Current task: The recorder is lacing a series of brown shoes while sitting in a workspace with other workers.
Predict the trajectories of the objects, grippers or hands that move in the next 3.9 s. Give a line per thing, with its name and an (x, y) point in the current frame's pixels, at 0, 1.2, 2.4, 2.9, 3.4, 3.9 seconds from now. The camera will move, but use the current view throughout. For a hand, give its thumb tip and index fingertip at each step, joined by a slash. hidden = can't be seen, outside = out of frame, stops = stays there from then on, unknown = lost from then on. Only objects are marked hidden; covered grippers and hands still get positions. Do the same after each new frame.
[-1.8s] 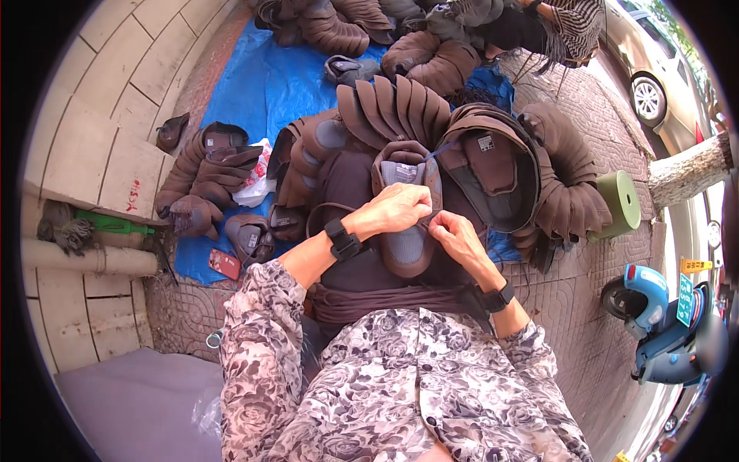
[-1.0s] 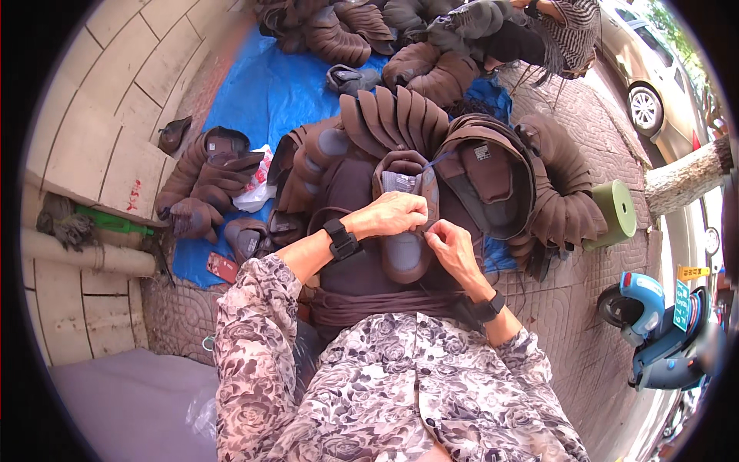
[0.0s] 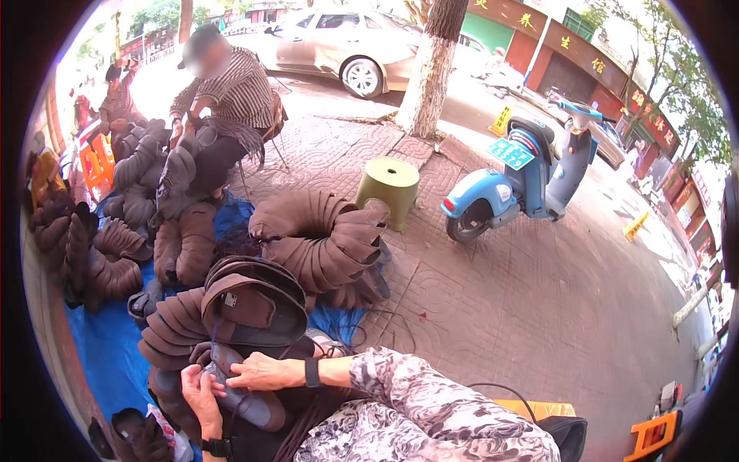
brown shoelace: (224, 386) (240, 404) (242, 402) (249, 404) (238, 397) (245, 401)
left hand: (205, 372)/(204, 371) (191, 378)/(180, 364) (245, 406)/(248, 409) (254, 406)/(255, 407) (252, 410)/(233, 397) (257, 407)/(236, 401)
right hand: (249, 391)/(236, 382) (255, 378)/(238, 373) (246, 399)/(240, 402) (251, 403)/(247, 406) (248, 397)/(246, 398) (247, 402)/(246, 399)

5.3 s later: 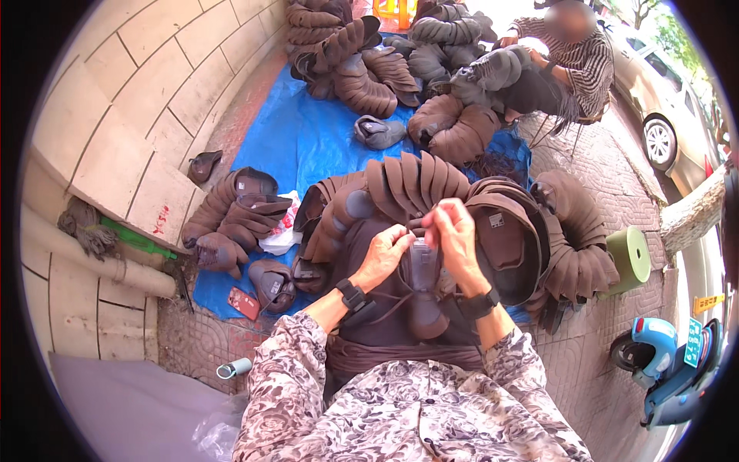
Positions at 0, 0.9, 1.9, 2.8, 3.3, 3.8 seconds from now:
brown shoelace: (410, 296) (407, 254) (465, 281) (454, 274) (448, 271) (377, 328)
left hand: (410, 236)/(411, 243) (404, 218)/(411, 220) (416, 306)/(418, 300) (416, 295)/(409, 290) (416, 316)/(410, 305) (423, 330)/(432, 320)
right hand: (437, 208)/(434, 208) (410, 243)/(402, 251) (610, 113)/(584, 123) unknown

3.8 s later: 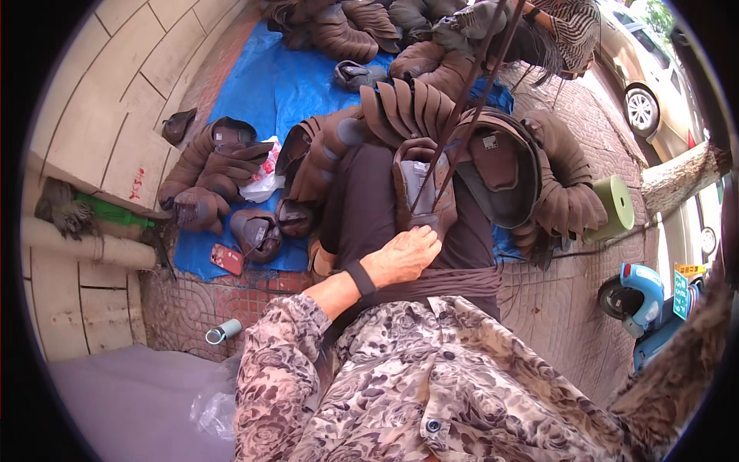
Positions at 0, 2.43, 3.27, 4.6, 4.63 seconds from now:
brown shoe upper with grey tongue: (424, 196) (448, 188) (432, 198) stops
brown shoelace: (453, 144) (452, 195) (432, 211) (435, 202) (436, 202)
left hand: (423, 259)/(431, 247) (341, 193)/(346, 209) (414, 218)/(402, 214) (185, 224)/(186, 217) (196, 211)/(196, 203)
right hand: outside (669, 122)/(664, 123) (458, 202)/(460, 202) (583, 232)/(584, 222) (566, 223)/(568, 208)

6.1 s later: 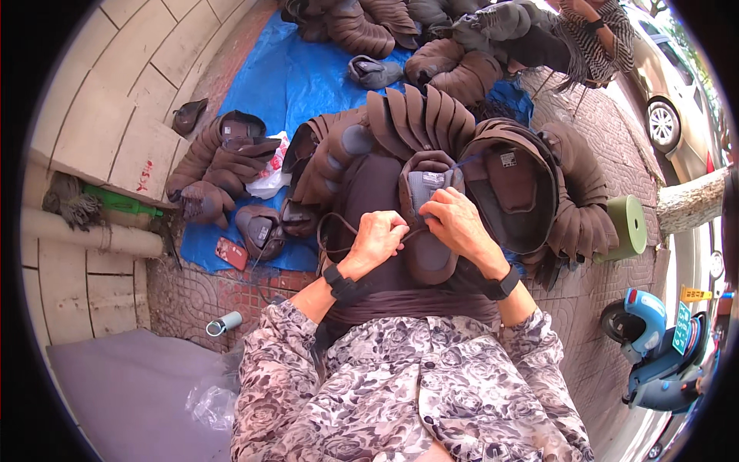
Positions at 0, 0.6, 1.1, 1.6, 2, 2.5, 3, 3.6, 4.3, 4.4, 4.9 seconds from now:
brown shoelace: (412, 232) (406, 224) (447, 215) (428, 222) (420, 227) (420, 222) (437, 221) (447, 217) (429, 217) stops
left hand: (406, 226)/(406, 228) (400, 225)/(399, 216) (400, 228)/(408, 232) (403, 240)/(402, 234) (409, 236)/(399, 230) (394, 219)/(388, 219) (419, 224)/(418, 222) (447, 218)/(447, 212) (307, 209)/(309, 185) (370, 209)/(374, 189) (374, 208)/(368, 196)
right hand: (431, 220)/(425, 211) (420, 222)/(416, 217) (584, 149)/(588, 149) (457, 198)/(458, 196) (439, 212)/(434, 201) (433, 218)/(433, 212) (460, 204)/(452, 182) (459, 222)/(461, 203) (477, 204)/(474, 179) (471, 253)/(465, 222) (470, 220)/(465, 206)

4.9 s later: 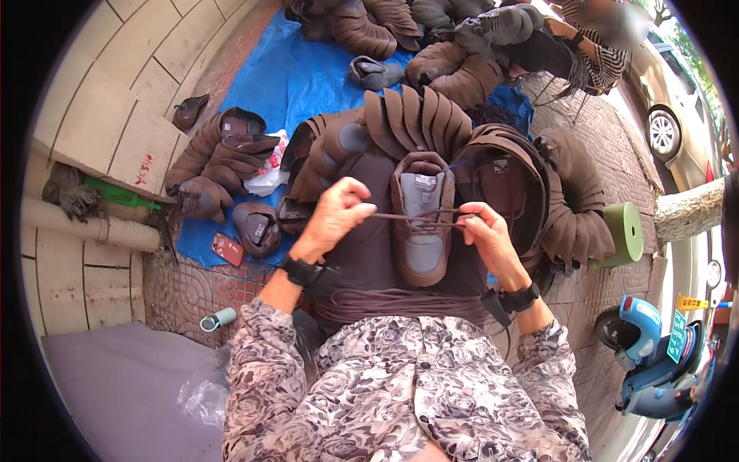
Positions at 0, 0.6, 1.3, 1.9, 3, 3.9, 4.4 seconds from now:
brown shoelace: (423, 219) (416, 223) (424, 224) (426, 222) (437, 217) (403, 227) (402, 224)
left hand: (369, 208)/(363, 196) (396, 221)/(392, 210) (219, 255)/(218, 250) (385, 171)/(381, 143) (437, 201)/(437, 204) (396, 220)/(394, 224) (389, 211)/(390, 210)
right hand: (465, 222)/(459, 208) (434, 222)/(436, 212) (628, 257)/(630, 252) (467, 223)/(464, 211) (451, 218)/(450, 215) (417, 225)/(413, 209) (410, 216)/(407, 208)

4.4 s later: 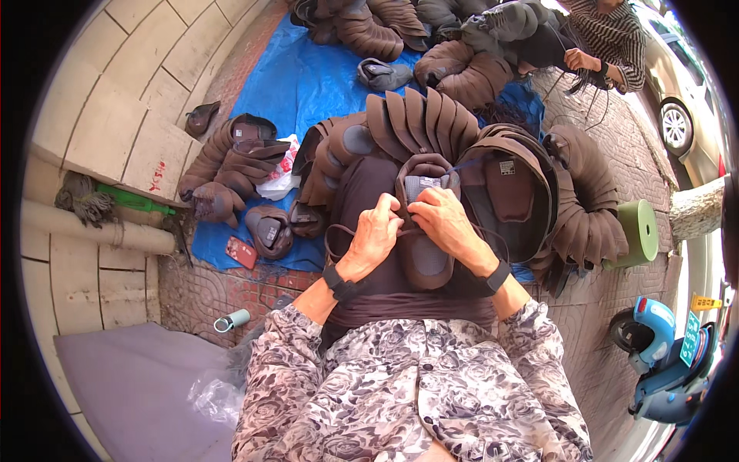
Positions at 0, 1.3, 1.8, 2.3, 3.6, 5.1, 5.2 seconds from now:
brown shoelace: (408, 228) (445, 216) (421, 216) (430, 214) (428, 217) (439, 218) (438, 217)
left hand: (396, 215)/(396, 213) (440, 214)/(436, 212) (286, 196)/(281, 193) (397, 205)/(404, 186) (385, 223)/(386, 210) (442, 192)/(442, 194) (443, 192)/(443, 193)
right hand: (415, 220)/(413, 212) (453, 196)/(452, 201) (536, 162)/(532, 156) (465, 201)/(465, 188) (573, 206)/(570, 205) (462, 210)/(461, 213) (462, 208)/(461, 212)

